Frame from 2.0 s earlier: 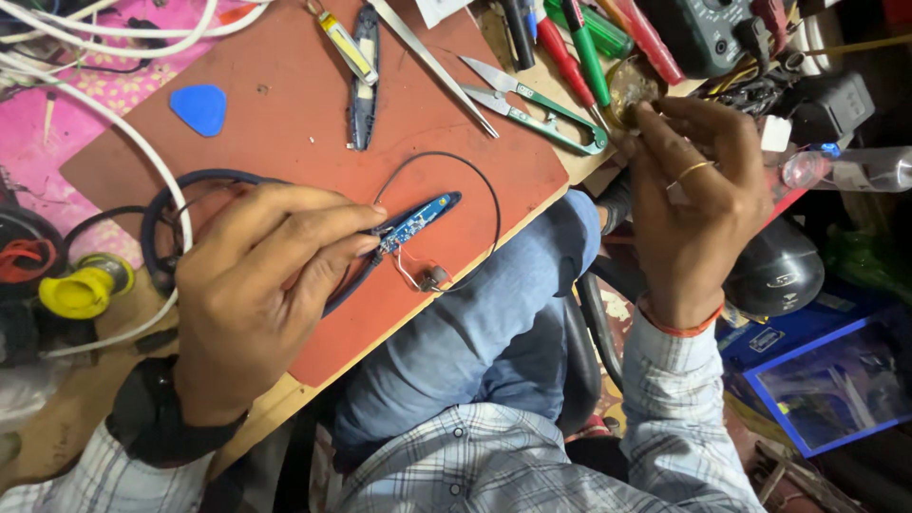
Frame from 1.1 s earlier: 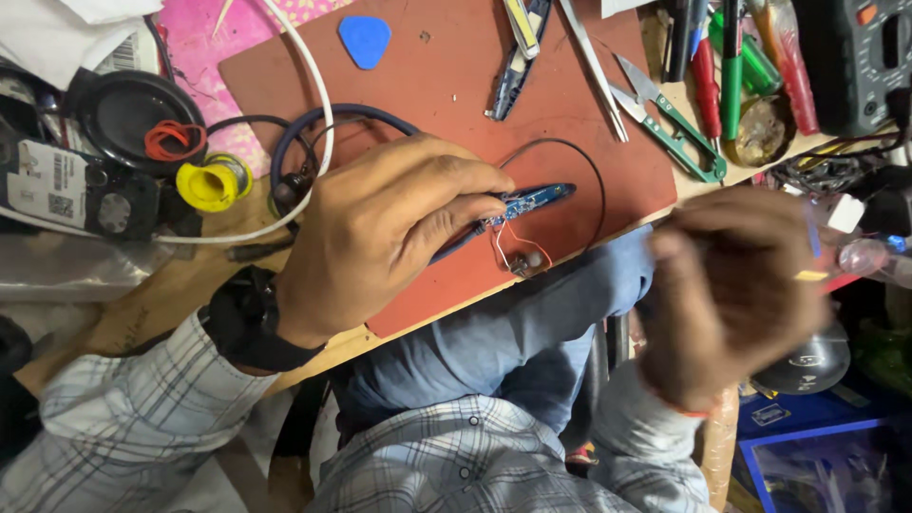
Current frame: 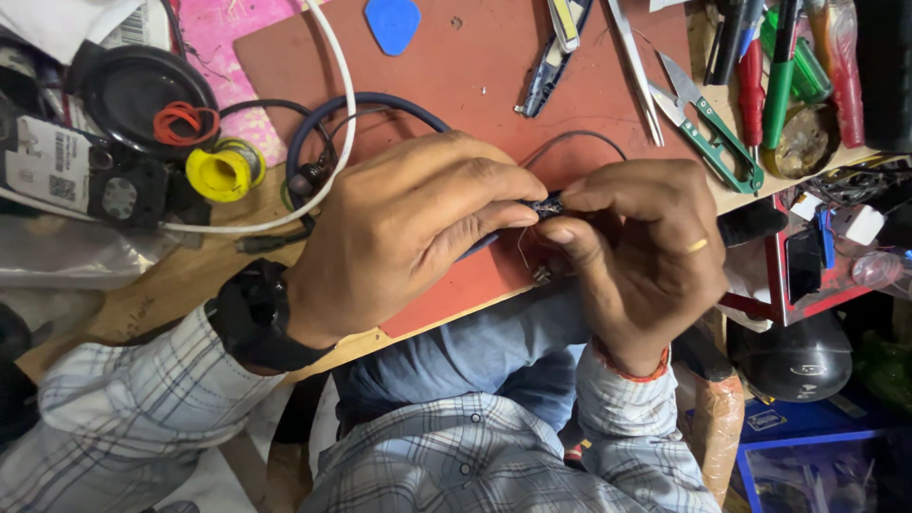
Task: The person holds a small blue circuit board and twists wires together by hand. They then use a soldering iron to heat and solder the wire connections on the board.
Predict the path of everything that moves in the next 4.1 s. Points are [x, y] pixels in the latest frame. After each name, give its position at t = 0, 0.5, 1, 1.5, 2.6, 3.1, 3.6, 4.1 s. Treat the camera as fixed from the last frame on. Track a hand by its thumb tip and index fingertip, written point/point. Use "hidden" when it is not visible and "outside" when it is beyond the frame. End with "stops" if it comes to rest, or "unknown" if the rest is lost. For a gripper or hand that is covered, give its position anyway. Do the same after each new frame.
right hand: [543, 210]/[589, 196] [565, 190]/[584, 193] [542, 200]/[581, 200] [546, 206]/[596, 202] [548, 195]/[581, 198] [536, 200]/[572, 210] [568, 200]/[603, 195] [549, 203]/[578, 191]

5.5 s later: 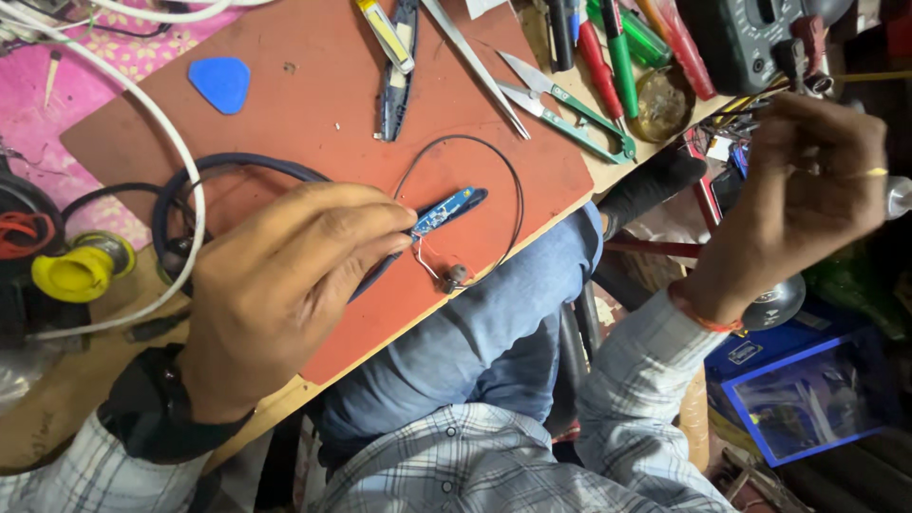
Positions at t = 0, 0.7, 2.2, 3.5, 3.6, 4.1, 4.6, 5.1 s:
left hand: [399, 237]/[396, 210] [394, 241]/[387, 217] [382, 259]/[373, 228] [380, 283]/[411, 235] [385, 279]/[417, 231] [384, 267]/[404, 232] [392, 267]/[397, 236] [396, 267]/[402, 236]
right hand: [770, 110]/[789, 103] [656, 164]/[665, 140] [426, 243]/[483, 227] [465, 255]/[561, 219] [464, 256]/[564, 224] [459, 254]/[539, 201] [428, 238]/[460, 231] [434, 220]/[457, 224]

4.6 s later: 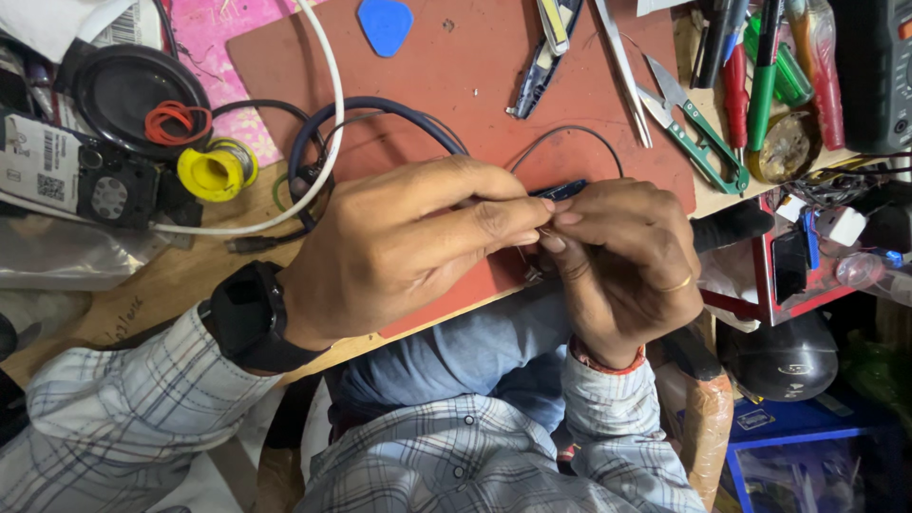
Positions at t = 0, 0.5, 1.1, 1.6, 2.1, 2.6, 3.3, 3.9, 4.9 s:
small blue circuit board with attached earphone wires: [557, 192] [558, 194] [573, 197] [581, 202] [579, 197] [574, 198] [574, 197] [575, 198] [565, 194]
orange and yellow soldering iron: hidden hidden hidden hidden outside [833, 227] [806, 202] [807, 195] [775, 223]
left hand: [517, 236]/[542, 205] [520, 237]/[546, 207] [509, 234]/[542, 208] [515, 233]/[543, 208] [518, 234]/[537, 208] [512, 238]/[532, 212] [514, 237]/[531, 214] [520, 239]/[532, 214] [508, 234]/[524, 207]
right hand: [542, 219]/[581, 219] [548, 204]/[578, 211] outside outside outside [894, 287]/outside [852, 251]/[860, 204] [858, 248]/[876, 202] [842, 237]/[770, 233]

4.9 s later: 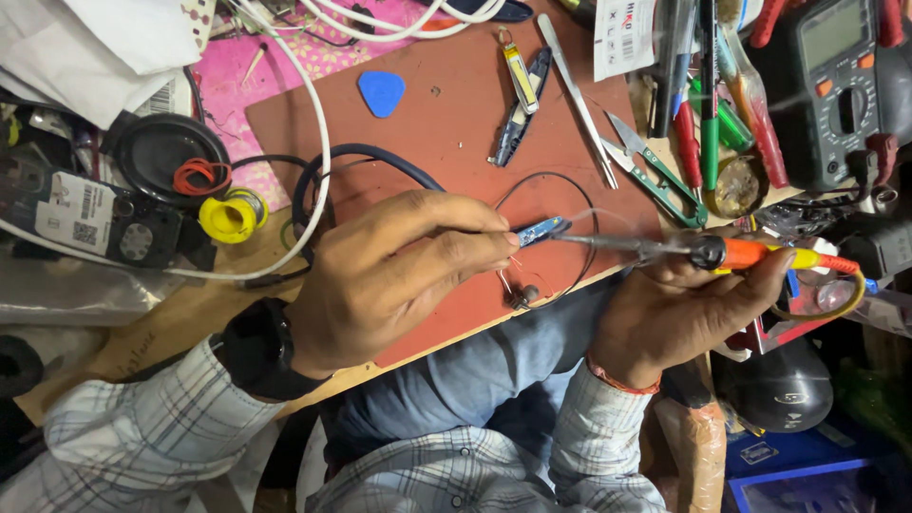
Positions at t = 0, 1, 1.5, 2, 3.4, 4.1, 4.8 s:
right hand: [792, 265]/[730, 263] [784, 257]/[739, 243] [783, 257]/[735, 243] [782, 257]/[737, 245] [782, 259]/[744, 242] stops

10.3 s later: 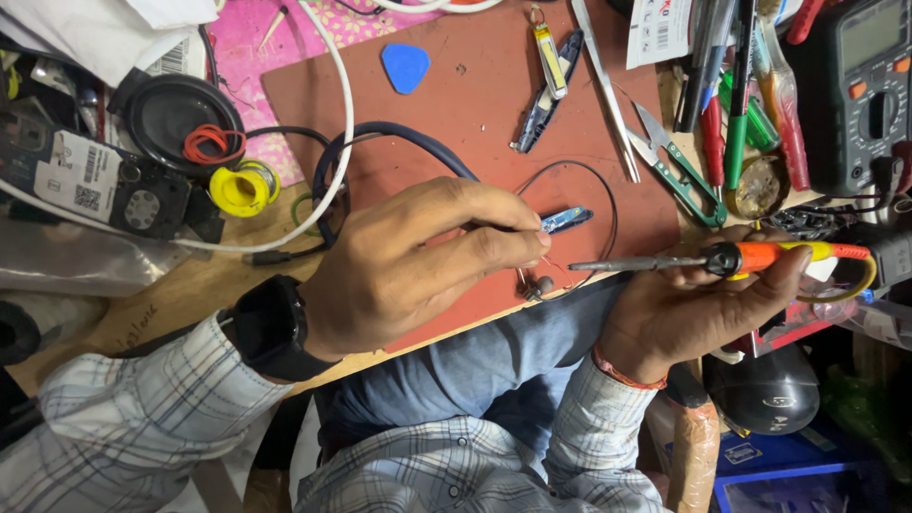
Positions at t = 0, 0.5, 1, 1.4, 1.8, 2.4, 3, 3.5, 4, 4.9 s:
left hand: [506, 263]/[541, 241] [506, 276]/[538, 245] [515, 280]/[542, 247] stops
right hand: [802, 262]/[771, 237] [796, 261]/[758, 253] [794, 262]/[772, 242] [794, 260]/[769, 241] [795, 259]/[771, 240] [796, 260]/[773, 238] [795, 258]/[768, 239] [794, 259]/[770, 236] [790, 258]/[765, 237] [796, 257]/[775, 236]

